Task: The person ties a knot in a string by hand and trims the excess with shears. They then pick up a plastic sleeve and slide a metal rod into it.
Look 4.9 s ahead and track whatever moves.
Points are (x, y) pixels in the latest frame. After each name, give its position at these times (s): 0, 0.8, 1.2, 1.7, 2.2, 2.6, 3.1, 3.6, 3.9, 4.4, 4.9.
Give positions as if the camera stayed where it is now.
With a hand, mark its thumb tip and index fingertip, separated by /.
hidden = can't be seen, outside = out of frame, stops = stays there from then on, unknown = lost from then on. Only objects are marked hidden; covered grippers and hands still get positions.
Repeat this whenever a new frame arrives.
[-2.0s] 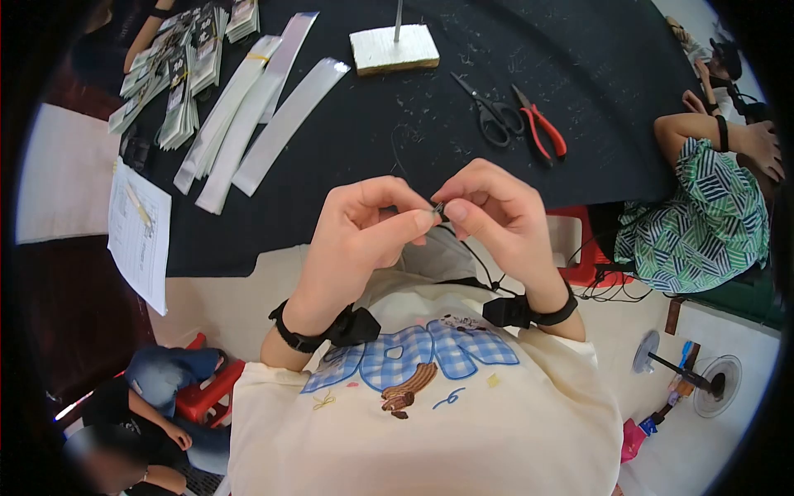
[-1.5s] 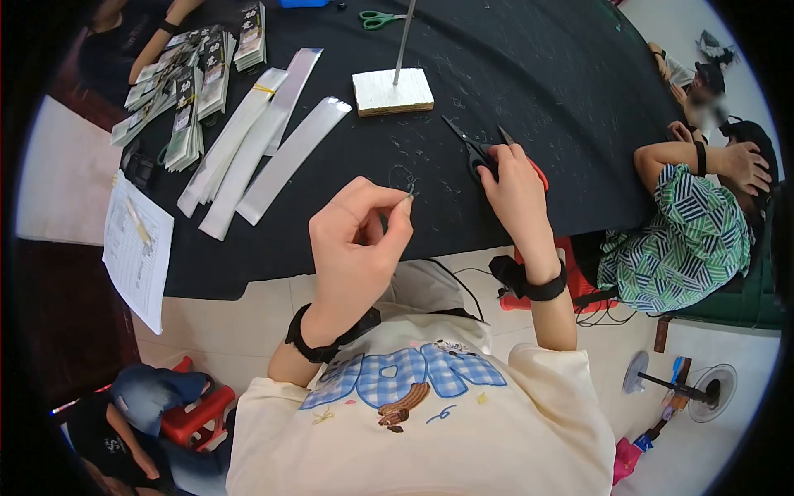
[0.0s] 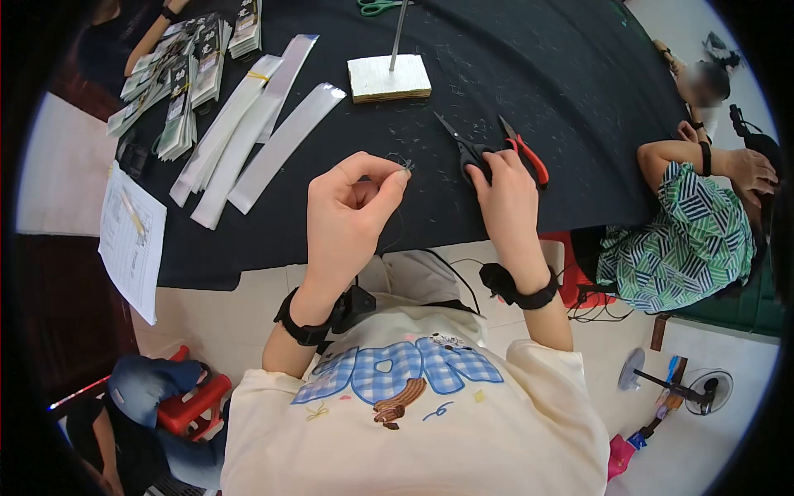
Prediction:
red and black pliers: (521, 148) (540, 138) (520, 161) (468, 169) (462, 178) (457, 189) (458, 189) (455, 187) (453, 190) (453, 192) (454, 198)
thin green string with small metal fitting: (408, 167) (419, 165) (429, 158) (419, 146) (418, 146) (422, 151) (424, 156) (422, 155) (419, 157) stops
left hand: (399, 176)/(401, 180) (412, 176)/(413, 178) (422, 169)/(421, 170) (418, 150)/(418, 149) (416, 151)/(415, 154) (417, 158)/(417, 160) (418, 164)/(419, 167) (415, 162)/(415, 165) (413, 164)/(413, 168) (408, 166)/(410, 170) (409, 171)/(411, 174)
right hand: (475, 168)/(489, 158) (543, 146)/(539, 146) (545, 168)/(524, 169) (473, 181)/(460, 180) (464, 189)/(465, 198) (448, 225)/(461, 210) (450, 222)/(465, 210) (450, 223)/(462, 210) (450, 224)/(463, 212) (451, 222)/(463, 212) (452, 225)/(464, 200)

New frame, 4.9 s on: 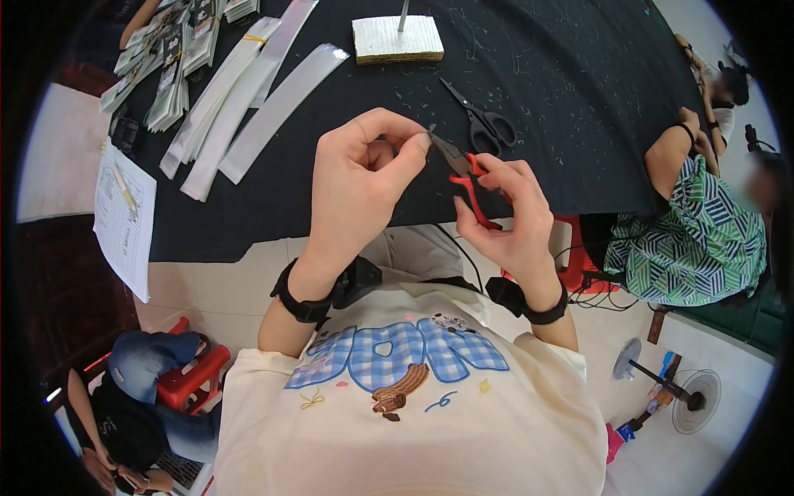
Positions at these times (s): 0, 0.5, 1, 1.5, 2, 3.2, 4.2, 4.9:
red and black pliers: (469, 172) (470, 173) (469, 170) (509, 173) (475, 162) (447, 170) (452, 177) (454, 176)
thin green string with small metal fitting: (429, 130) (433, 131) (433, 128) (412, 117) (419, 123) (418, 129) (420, 135) (424, 134)
left hand: (419, 139)/(422, 143) (422, 143)/(423, 145) (422, 137)/(424, 141) (405, 128)/(405, 129) (412, 135)/(410, 137) (413, 140)/(415, 140) stops
right hand: (464, 203)/(481, 176) (466, 197)/(484, 190) (465, 196)/(481, 189) (479, 202)/(501, 184) (482, 192)/(475, 180) (446, 211)/(464, 199) (445, 217)/(479, 203) (449, 209)/(473, 201)

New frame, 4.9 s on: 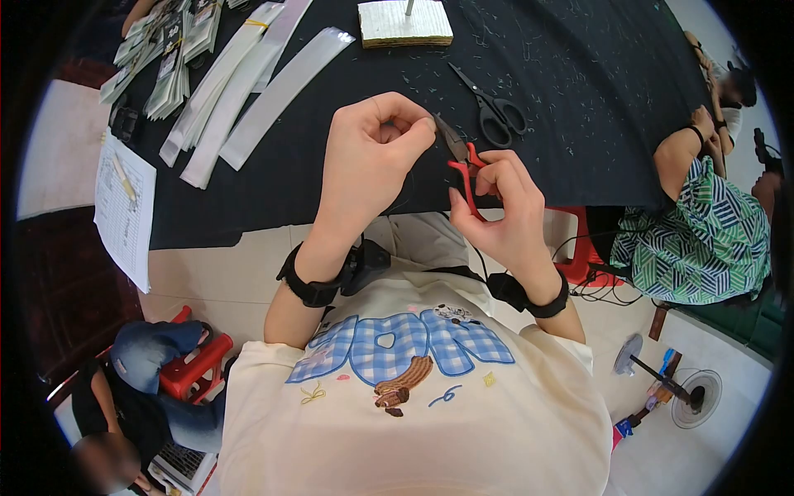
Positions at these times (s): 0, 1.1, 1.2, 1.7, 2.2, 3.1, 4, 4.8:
red and black pliers: (466, 162) (576, 93) (568, 112) stops
black scissors: (488, 103) (488, 103) (488, 103) (486, 98) (542, 98) (531, 118) (530, 124) (530, 135)
thin green string with small metal fitting: (434, 118) (434, 115) (435, 117) (438, 130) (441, 139) (449, 167) (452, 171) (444, 170)
left hand: (427, 124)/(427, 130) (417, 128)/(421, 125) (415, 132)/(420, 128) (418, 146)/(421, 140) (425, 149)/(434, 149) (428, 171)/(442, 175) (439, 179)/(444, 175) (431, 178)/(440, 177)
right hand: (458, 197)/(484, 189) (550, 114)/(562, 108) (515, 122)/(525, 115) (500, 119)/(518, 114) (493, 123)/(484, 116) (460, 176)/(459, 164) (460, 177)/(457, 162) (454, 179)/(453, 157)

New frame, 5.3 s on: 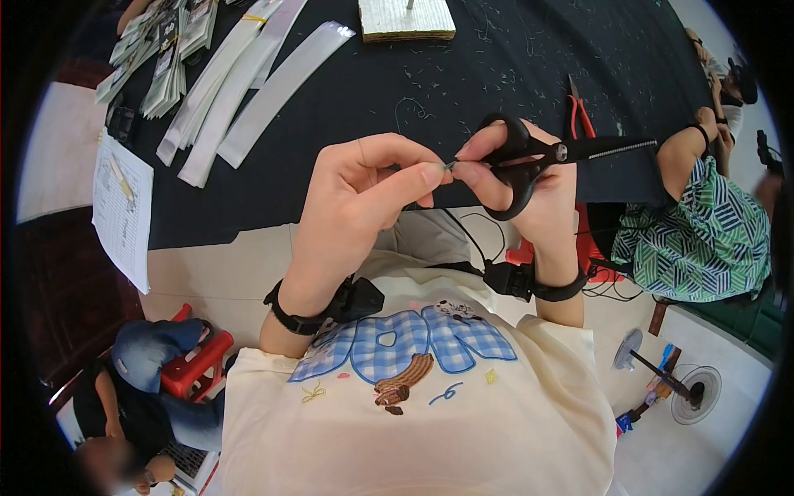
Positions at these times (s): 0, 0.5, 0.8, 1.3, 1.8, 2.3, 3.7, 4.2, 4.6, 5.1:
black scissors: (543, 156) (539, 160) (540, 168) (542, 172) (542, 171) (537, 173) (523, 165) (509, 171) (509, 171) (502, 170)
left hand: (434, 171)/(443, 172) (434, 175)/(444, 172) (430, 174)/(441, 175) (430, 171)/(437, 173) (430, 171)/(437, 173) (428, 172)/(437, 170) (425, 175)/(429, 171) stops
right hand: (457, 181)/(461, 156) (455, 179)/(459, 158) (453, 183)/(458, 161) (455, 184)/(460, 162) (454, 184)/(459, 163) (450, 184)/(459, 161) (450, 180)/(460, 164) (451, 184)/(466, 176) (450, 186)/(460, 174) (451, 181)/(458, 164)

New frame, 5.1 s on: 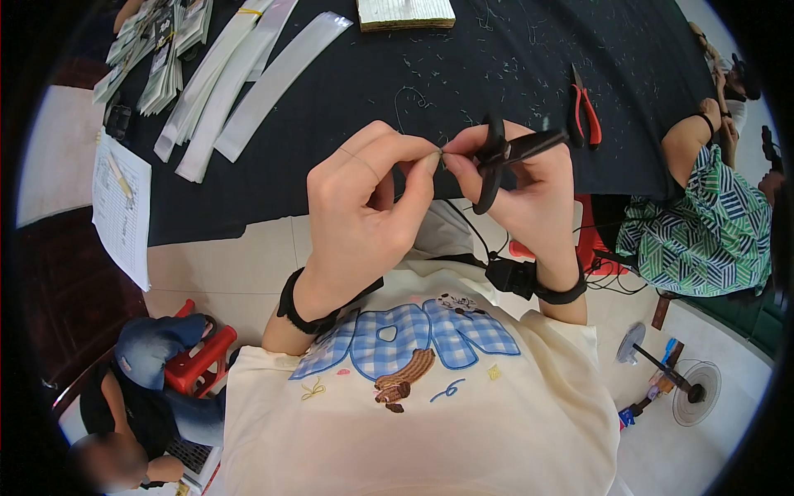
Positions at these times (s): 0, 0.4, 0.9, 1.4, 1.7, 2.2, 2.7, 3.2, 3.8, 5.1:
black scissors: (504, 155) (501, 151) (488, 141) (521, 142) (524, 152) (531, 163) (537, 165) (534, 165) (531, 168) (523, 148)
thin green string with small metal fitting: (440, 150) (441, 150) (431, 140) (439, 152) (445, 163) (449, 173) (452, 179) (454, 183) (453, 186) (457, 180)
left hand: (422, 165)/(428, 159) (421, 164)/(427, 158) (415, 150)/(417, 146) (421, 156)/(426, 155) (431, 164)/(437, 163) (438, 176)/(445, 177) (434, 189)/(437, 187) (436, 188)/(435, 191) (443, 189)/(439, 196) (453, 180)/(452, 188)
right hand: (450, 167)/(457, 149) (451, 168)/(454, 149) (436, 167)/(444, 156) (454, 163)/(455, 128) (453, 175)/(451, 145) (458, 183)/(460, 164) (462, 191)/(465, 172) (464, 193)/(466, 176) (462, 195)/(465, 178) (466, 187)/(466, 168)

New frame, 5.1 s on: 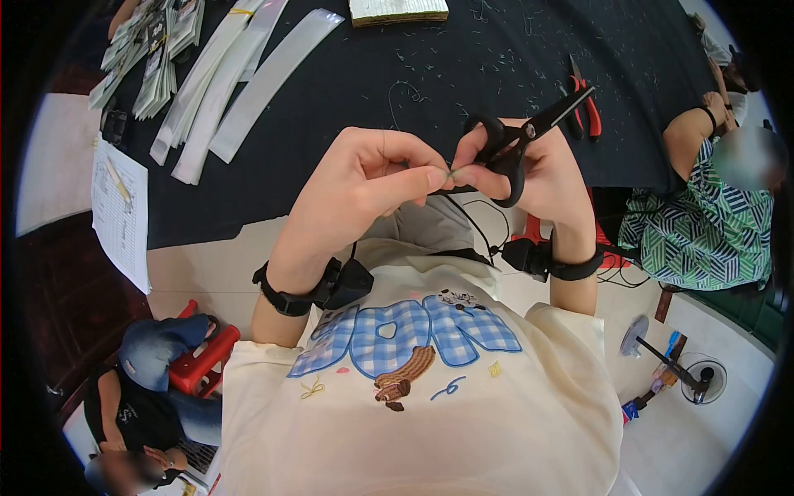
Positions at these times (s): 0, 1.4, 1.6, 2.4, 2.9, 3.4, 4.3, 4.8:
red and black pliers: (582, 91) (587, 88) (625, 100) (507, 99) (481, 108) (467, 112) stops
black scissors: (517, 140) (519, 65) stops
thin green string with small metal fitting: (450, 175) (450, 111) (449, 103) (440, 76) (437, 75) stops
left hand: (445, 174)/(445, 183) (439, 120)/(440, 125) (438, 113)/(438, 118) (435, 79)/(438, 83) (434, 78)/(436, 83) (433, 82)/(434, 84) (423, 85)/(426, 92) (421, 83)/(424, 87)
right hand: (460, 182)/(459, 162) (580, 99)/(591, 100) (636, 104)/(615, 95) (501, 116)/(493, 111) (459, 160)/(485, 146) (451, 165)/(476, 151) (455, 161)/(485, 141) (456, 160)/(485, 146)

